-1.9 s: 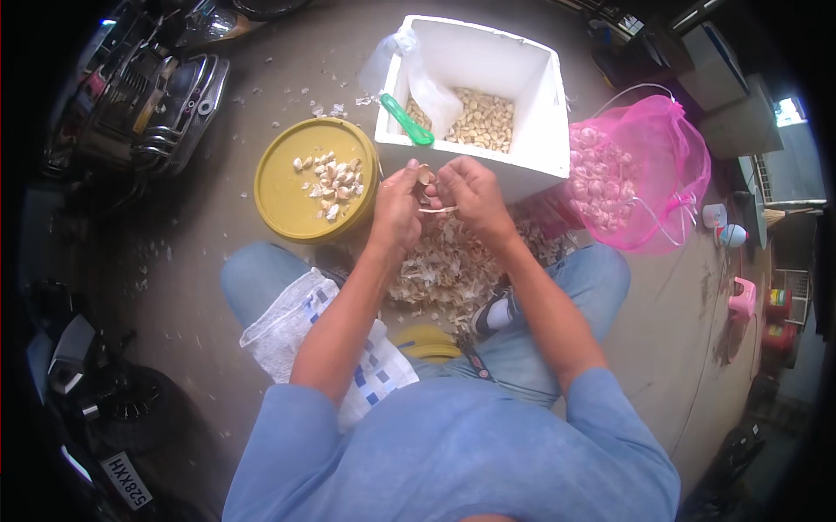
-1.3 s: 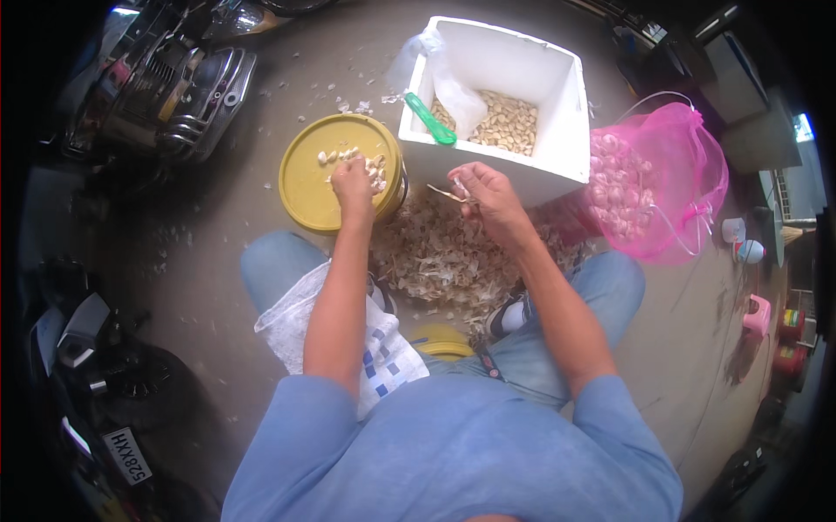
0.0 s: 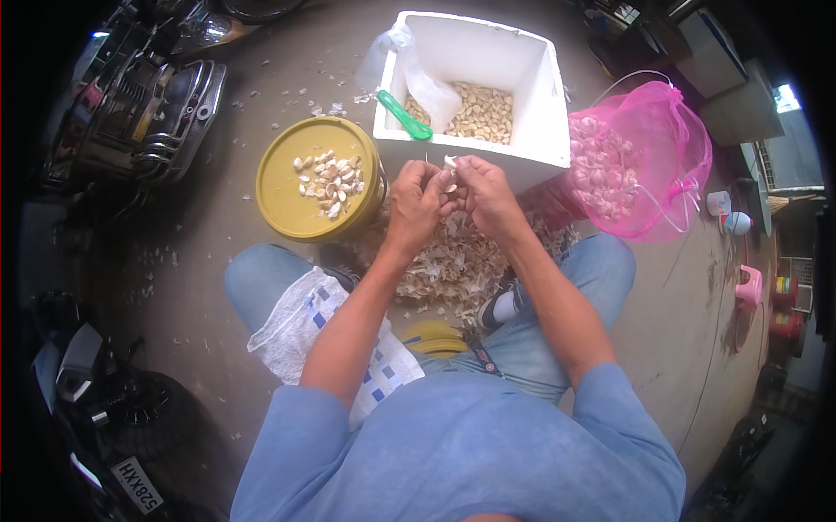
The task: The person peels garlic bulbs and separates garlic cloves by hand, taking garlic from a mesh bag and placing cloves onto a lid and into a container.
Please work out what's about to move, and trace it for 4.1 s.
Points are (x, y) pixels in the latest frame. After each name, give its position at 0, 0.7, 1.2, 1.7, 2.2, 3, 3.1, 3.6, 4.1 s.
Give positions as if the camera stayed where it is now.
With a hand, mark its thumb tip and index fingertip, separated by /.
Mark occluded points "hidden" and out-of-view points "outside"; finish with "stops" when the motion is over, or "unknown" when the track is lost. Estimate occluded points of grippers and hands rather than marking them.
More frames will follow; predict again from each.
partly split garlic bulb: (452, 175) (459, 170) (444, 193) (443, 196) (442, 207) (438, 209) (438, 204) (434, 209) (432, 201)
left hand: (444, 172)/(442, 180) (431, 178)/(428, 177) (429, 167)/(449, 178) (430, 165)/(451, 172) (427, 160)/(453, 171) (423, 157)/(453, 175) (415, 155)/(453, 174) (406, 153)/(452, 163) (411, 158)/(444, 170)
right hand: (461, 157)/(448, 168) (456, 171)/(451, 169) (460, 185)/(450, 171) (448, 193)/(448, 183) (448, 195)/(441, 183) (432, 196)/(431, 188) (437, 190)/(437, 187) (433, 205)/(433, 196) (433, 185)/(434, 176)

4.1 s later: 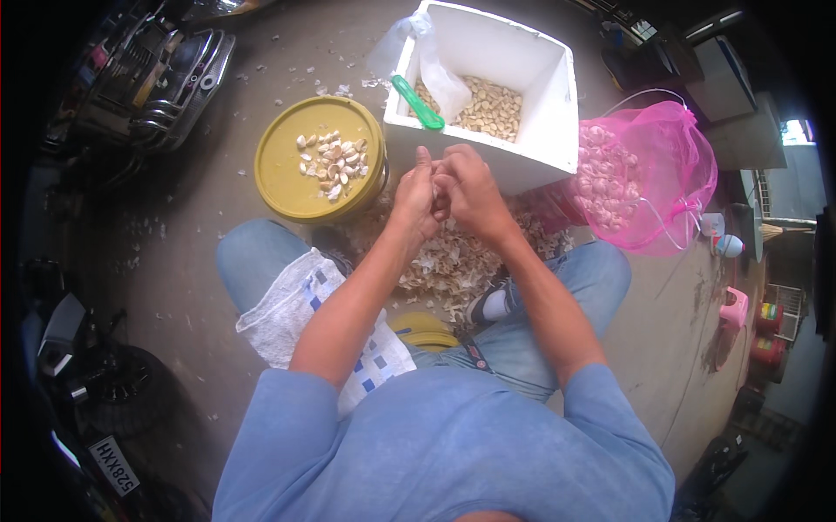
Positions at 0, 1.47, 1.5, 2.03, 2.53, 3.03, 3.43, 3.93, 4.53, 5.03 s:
pink mesh bag of garlic: (640, 177) (640, 177) (640, 177) (640, 177) (640, 177) (640, 177) (639, 184) (653, 194) (622, 188) (617, 189)
partly split garlic bulb: (438, 192) (443, 192) (441, 191) (345, 147) hidden hidden hidden hidden hidden hidden
left hand: (421, 147)/(452, 163) (431, 145)/(455, 163) (429, 146)/(454, 165) (358, 137)/(344, 130) (445, 228)/(440, 210) (413, 216)/(405, 209) (436, 231)/(435, 227) (449, 239)/(449, 232) (434, 249)/(431, 235) (430, 250)/(426, 231)
right hand: (441, 177)/(443, 167) (462, 190)/(461, 184) (466, 189)/(463, 182) (503, 181)/(503, 173) (504, 180)/(485, 171) (507, 192)/(498, 180) (669, 176)/(666, 170) (594, 147)/(592, 142) (611, 210)/(610, 207) (615, 215)/(616, 206)

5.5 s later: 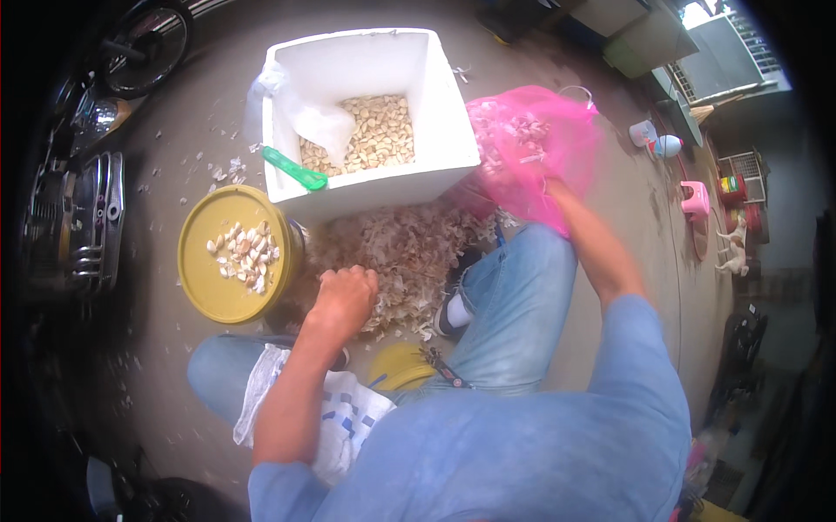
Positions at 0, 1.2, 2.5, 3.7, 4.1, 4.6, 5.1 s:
pink mesh bag of garlic: (529, 150) (528, 160) (530, 176) (530, 176) (530, 176) (530, 176) (544, 130)
handful of whole garlic bulbs: hidden hidden (644, 130) (211, 273) (223, 269) (228, 288) (228, 288)
left hand: (367, 290)/(362, 286) (372, 296)/(361, 282) (380, 290)/(381, 288) (413, 317)/(421, 293) (412, 299)/(412, 280) (390, 305)/(384, 298) (373, 298)/(370, 293)
right hand: (514, 172)/(510, 156) (525, 181)/(520, 156) (631, 144)/(622, 122) (218, 288)/(206, 275) (230, 282)/(202, 256) (584, 177)/(614, 156) (605, 140)/(613, 131)

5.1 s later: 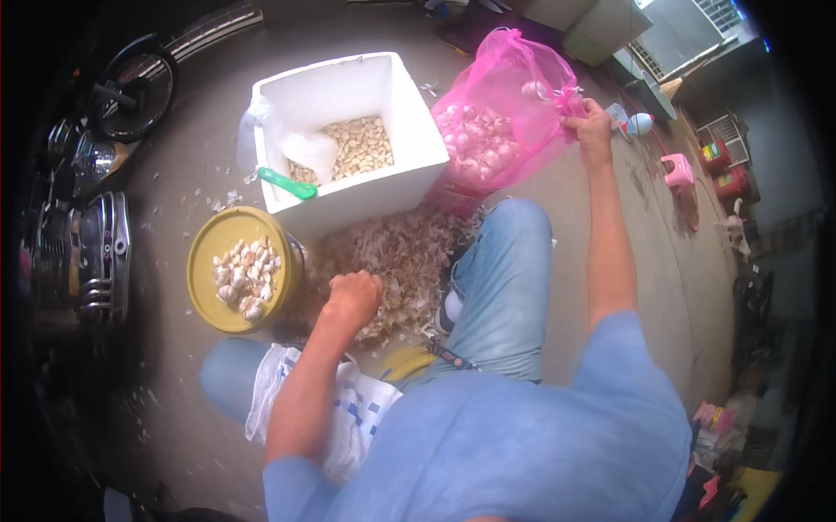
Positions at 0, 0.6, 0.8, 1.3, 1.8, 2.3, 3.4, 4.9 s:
white garlic bulb with stem: (222, 275) (222, 275) (222, 275) (218, 269) (216, 247) (345, 190) (355, 231) (319, 239)
left hand: (371, 295)/(367, 291) (383, 293)/(380, 289) (393, 297)/(394, 289) (408, 277)/(407, 258) (377, 287)/(380, 275) (351, 215)/(347, 212) (339, 203)/(358, 203) (322, 217)/(327, 231)
right hand: (560, 116)/(566, 106) (568, 109)/(576, 94) (478, 155)/(470, 116) (246, 276)/(233, 265) (226, 246)/(223, 239) (358, 193)/(348, 172) (350, 224)/(338, 210) (383, 233)/(381, 230)

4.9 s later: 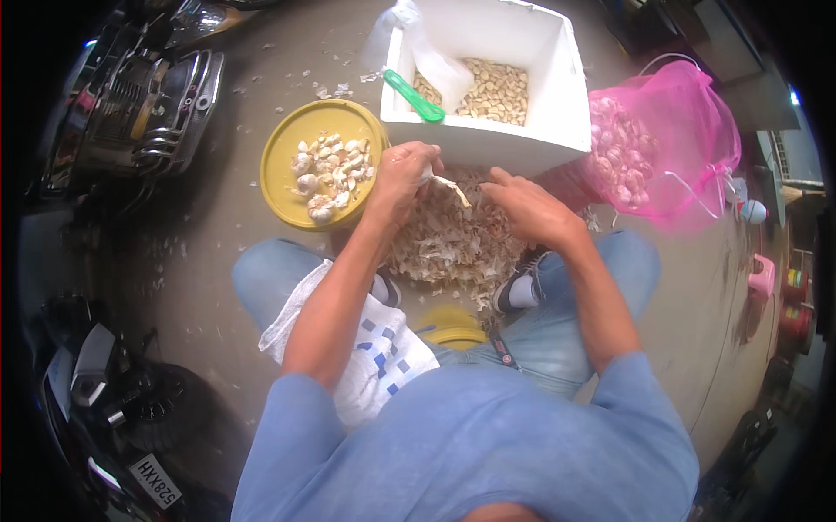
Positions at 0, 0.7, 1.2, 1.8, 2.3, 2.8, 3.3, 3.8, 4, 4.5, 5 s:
white garlic bulb with stem: (425, 172) (410, 165) (432, 174) (437, 180) (454, 169) (459, 180) (444, 190) (449, 184) (444, 178) (448, 180) (457, 167)
left hand: (434, 150)/(434, 166) (414, 134)/(415, 152) (427, 141)/(434, 164) (417, 130)/(444, 159) (448, 136)/(457, 163) (442, 144)/(461, 178) (433, 156)/(446, 176) (436, 145)/(450, 172) (430, 150)/(445, 168) (436, 156)/(453, 165) (438, 148)/(450, 159)
right hand: (493, 195)/(492, 190) (463, 221)/(465, 218) (434, 184)/(447, 195) (453, 191)/(451, 166) (446, 177)/(460, 171) (455, 165)/(462, 175) (449, 171)/(448, 172) (448, 164)/(449, 172) (448, 159)/(449, 167) (450, 161)/(456, 168) (449, 168)/(459, 162)

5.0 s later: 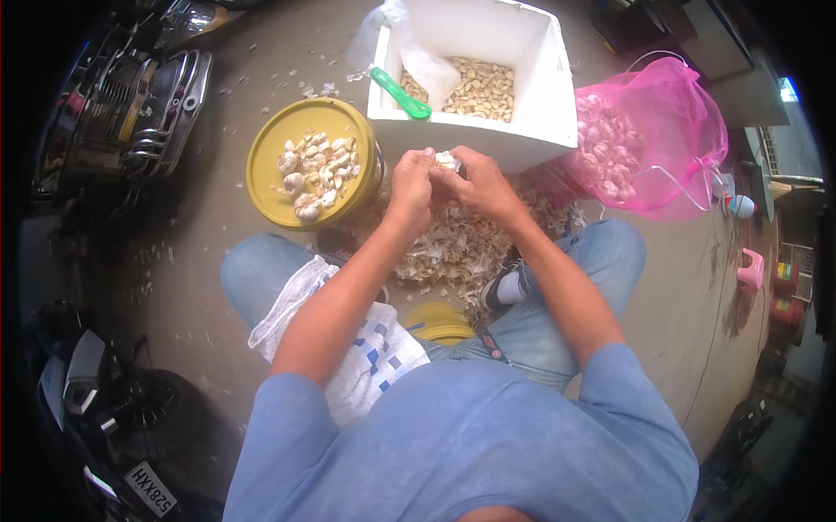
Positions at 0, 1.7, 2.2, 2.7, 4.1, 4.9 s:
left hand: (426, 143)/(438, 154) (444, 151)/(455, 166) (448, 151)/(456, 166) (447, 154)/(452, 169) (443, 150)/(452, 162) (444, 151)/(449, 169)
right hand: (437, 162)/(447, 157) (444, 180)/(451, 164) (452, 181)/(462, 165) (450, 176)/(453, 166) (450, 177)/(457, 163) (451, 175)/(453, 156)

